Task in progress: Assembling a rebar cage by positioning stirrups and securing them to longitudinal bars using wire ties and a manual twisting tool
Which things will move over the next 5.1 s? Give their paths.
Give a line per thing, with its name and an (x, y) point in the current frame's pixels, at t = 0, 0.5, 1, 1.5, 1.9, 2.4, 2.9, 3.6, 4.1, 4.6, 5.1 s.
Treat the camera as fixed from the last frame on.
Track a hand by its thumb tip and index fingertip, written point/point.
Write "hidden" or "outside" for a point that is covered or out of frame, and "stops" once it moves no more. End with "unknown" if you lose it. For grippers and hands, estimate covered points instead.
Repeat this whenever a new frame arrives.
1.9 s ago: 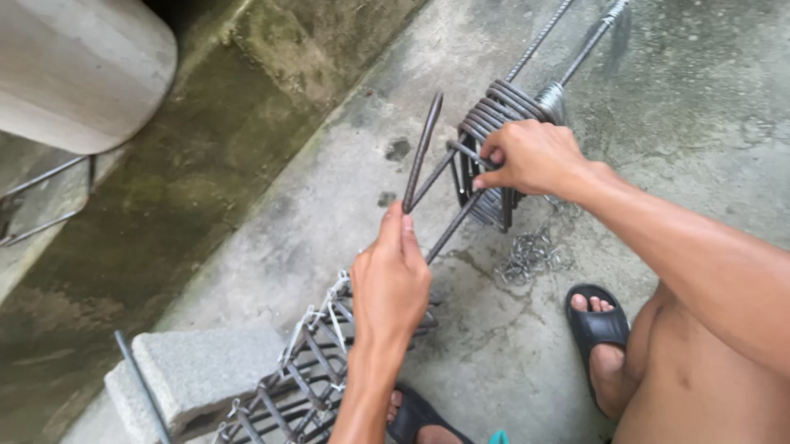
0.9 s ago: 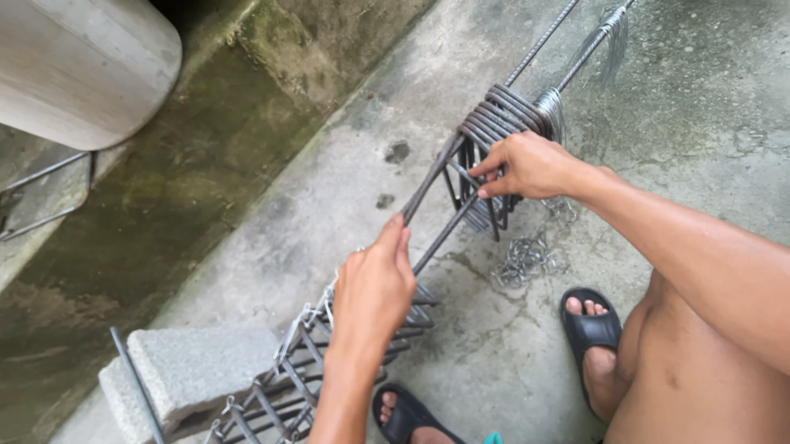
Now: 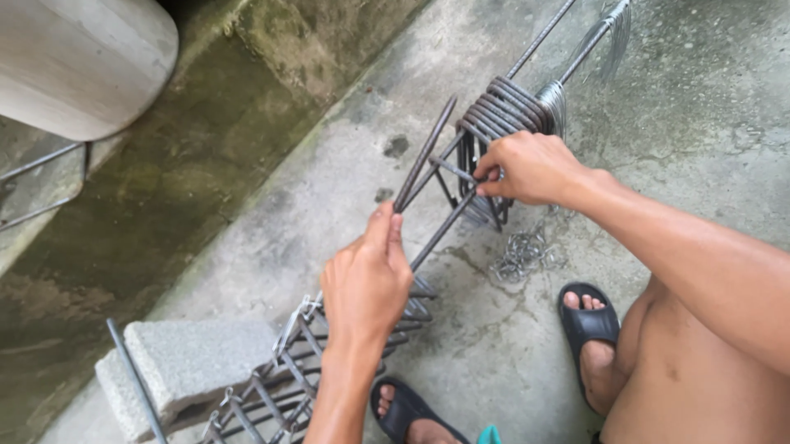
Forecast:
hooked rebar twisting tool: (406, 190) (405, 208) (399, 200) (393, 216) (388, 198) (402, 235) (406, 215) (384, 223) (378, 201) (372, 243) (429, 246)
rectangular steel stirrup: (462, 185) (463, 197) (457, 199) (454, 201) (454, 200) (454, 201) (456, 202) (456, 206) (451, 205) (450, 206) (445, 210)
left hand: (397, 222)/(394, 205) (396, 230)/(397, 226) (390, 225)/(389, 215) (383, 241)/(382, 231) (379, 238)/(379, 218) (390, 268)/(391, 245) (399, 253)/(395, 225) (376, 247)/(375, 238) (375, 240)/(367, 225) (372, 266)/(374, 267) (423, 278)/(412, 257)
right hand: (481, 192)/(481, 180) (491, 208)/(497, 198) (481, 214)/(491, 216) (472, 215)/(492, 218) (475, 223)/(495, 218) (467, 222)/(497, 237) (471, 223)/(487, 237) (464, 230)/(484, 238) (463, 229)/(484, 235) (464, 230)/(487, 233) (454, 239)/(475, 259)

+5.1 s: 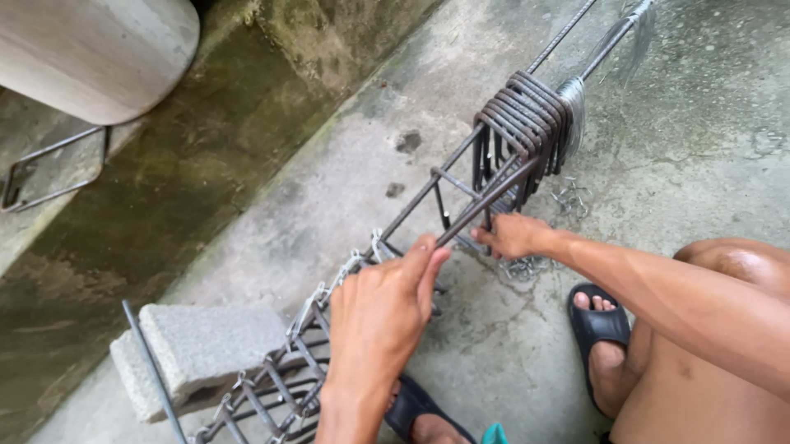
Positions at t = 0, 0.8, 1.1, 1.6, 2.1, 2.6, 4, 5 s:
hooked rebar twisting tool: (452, 232) (420, 241) (399, 203) (419, 218) (395, 210) (405, 207) (401, 226) (438, 227)
left hand: (445, 263)/(435, 242) (412, 269)/(401, 253) (393, 249)/(380, 240) (418, 247)/(417, 225) (388, 239)/(396, 216) (391, 243)/(404, 221) (386, 253)/(394, 235) (439, 252)/(451, 236)
right hand: (470, 231)/(490, 252) (472, 237)/(488, 243) (462, 234)/(483, 245) (474, 220)/(490, 241) (470, 223)/(488, 234) (465, 225)/(484, 230) (470, 231)/(481, 243) (466, 234)/(481, 239)

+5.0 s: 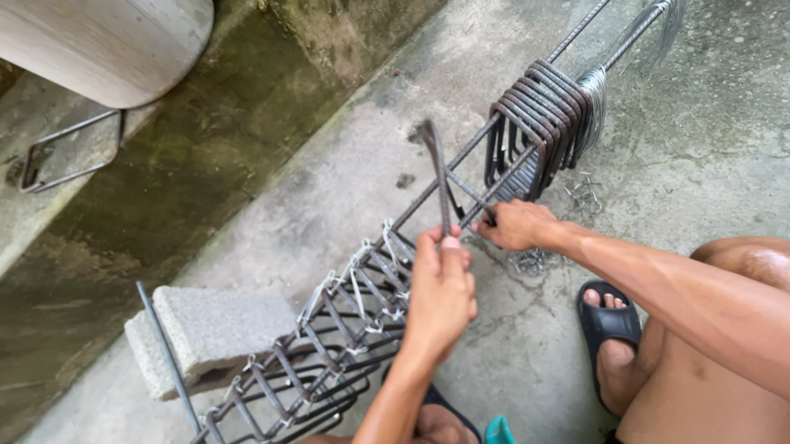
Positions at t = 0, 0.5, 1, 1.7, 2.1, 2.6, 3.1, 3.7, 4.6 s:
hooked rebar twisting tool: (446, 217) (470, 222) (469, 229) (465, 230) (460, 232) (448, 204) (447, 228) (429, 263) (401, 221)
rectangular steel stirrup: (470, 201) (466, 202) (467, 204) (466, 204) (466, 204) (464, 206) (458, 211) (451, 220) (446, 218)
left hand: (447, 242)/(459, 227) (483, 249)/(475, 226) (479, 258)/(484, 238) (476, 255)/(483, 240) (464, 260)/(476, 248) (444, 256)/(434, 217) (436, 268)/(435, 241) (413, 286)/(410, 292) (383, 250)/(385, 230)
right hand: (474, 226)/(489, 231) (477, 227)/(493, 228) (475, 227)/(489, 229) (474, 227)/(497, 228) (472, 225)/(496, 228) (476, 224)/(491, 239) (467, 235)/(484, 253) (461, 245)/(481, 255) (462, 245)/(481, 243)

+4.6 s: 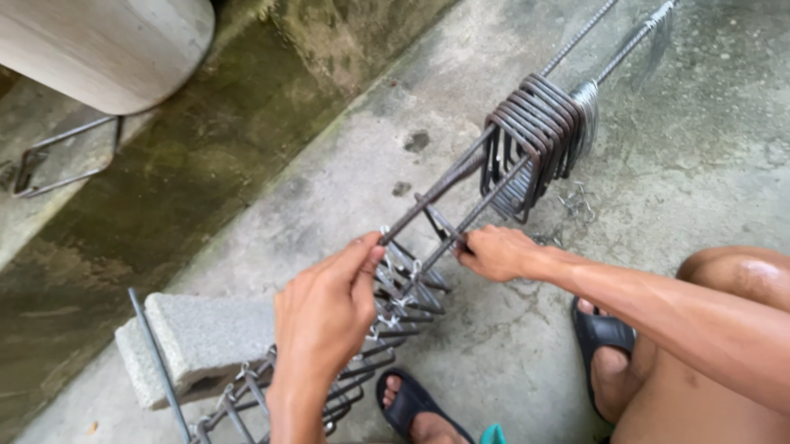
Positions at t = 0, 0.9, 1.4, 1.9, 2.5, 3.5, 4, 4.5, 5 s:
hooked rebar twisting tool: (396, 228) (369, 244) (376, 243) (367, 251) (364, 243) (375, 240) (375, 240) (380, 252) (330, 267)
rectangular steel stirrup: (441, 226) (438, 234) (437, 233) (435, 233) (435, 237) (428, 240) stops
left hand: (378, 257)/(381, 237) (348, 263)/(356, 269) (347, 264)/(361, 249) (347, 267)/(364, 260) (342, 260)/(360, 255) (353, 260)/(371, 253) (353, 255)/(369, 247) (354, 268)/(368, 259) (302, 292)/(308, 288)
right hand: (457, 252)/(475, 251) (459, 250)/(480, 251) (457, 252)/(471, 253) (455, 255)/(470, 255) (453, 258)/(467, 260) (445, 273)/(461, 277) (449, 273)/(464, 276) (447, 271)/(463, 277) (441, 270)/(464, 274)

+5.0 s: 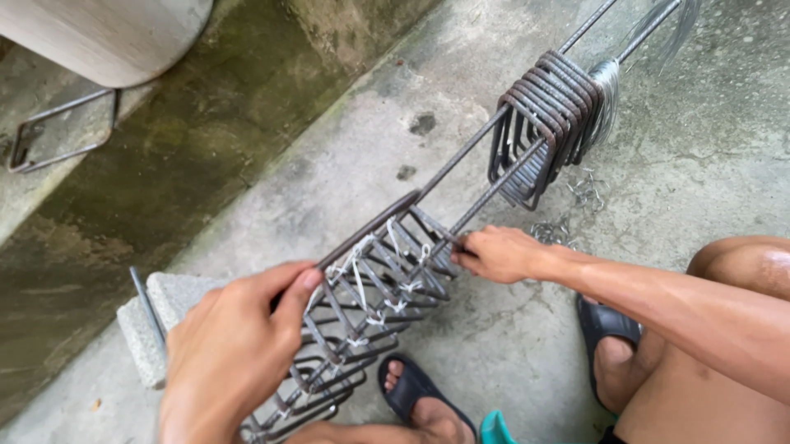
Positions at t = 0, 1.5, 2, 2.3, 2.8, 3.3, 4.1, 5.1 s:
hooked rebar twisting tool: (339, 250) (323, 199) (436, 339) (434, 295) (487, 190) (328, 167) (267, 171) (407, 241)
left hand: (311, 276)/(316, 272) (313, 230)/(310, 249) (390, 282)/(359, 338) (394, 246)/(376, 210) (479, 236)/(502, 264) (330, 228)/(377, 248) (251, 242)/(326, 241) (441, 275)/(445, 256)
right hand: (450, 257)/(473, 262) (466, 260)/(489, 267) (457, 310)/(437, 352) (459, 310)/(442, 329) (493, 195)/(462, 199) (622, 54)/(626, 51) (622, 57)/(627, 63) (547, 121)/(552, 136)

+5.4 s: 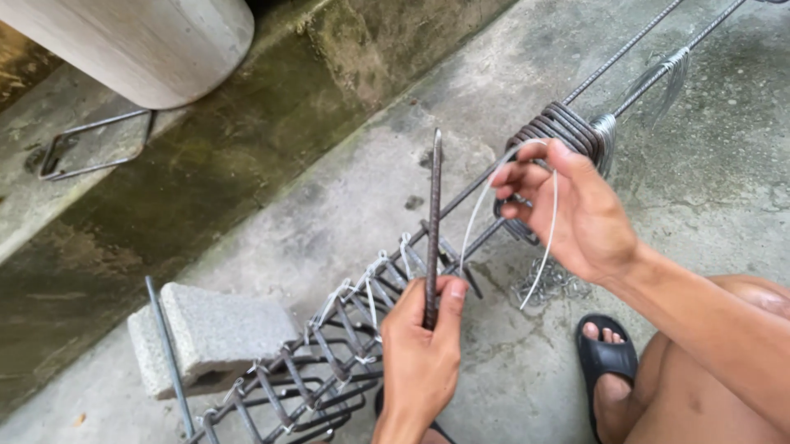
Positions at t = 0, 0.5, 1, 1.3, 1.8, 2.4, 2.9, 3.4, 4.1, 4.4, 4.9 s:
hooked rebar twisting tool: (432, 253) (450, 250) (467, 250) (472, 256) (468, 261) (512, 272) (497, 268) (515, 278) (508, 278) (509, 280) (517, 286)
bent silver tie wire: (533, 142) (532, 141) (562, 144) (560, 152) (558, 165) (561, 179) (555, 175) (539, 183) (530, 188) stops
left hand: (458, 286)/(464, 294) (468, 284)/(475, 295) (485, 284)/(499, 283) (493, 287)/(509, 294) (494, 291)/(508, 318) (535, 307)/(546, 324) (523, 305)/(524, 305) (521, 311)/(525, 329) (519, 319)/(532, 322) (526, 320)/(534, 330) (536, 327)/(543, 341)
right hand: (552, 149)/(521, 158) (528, 168)/(484, 173) (526, 182)/(504, 193) (523, 186)/(505, 202) (576, 134)/(520, 196) (563, 153)/(561, 198) (556, 148)/(548, 197) (536, 154)/(524, 201) (520, 158)/(514, 209) (518, 158)/(508, 207) (521, 165)/(530, 214)

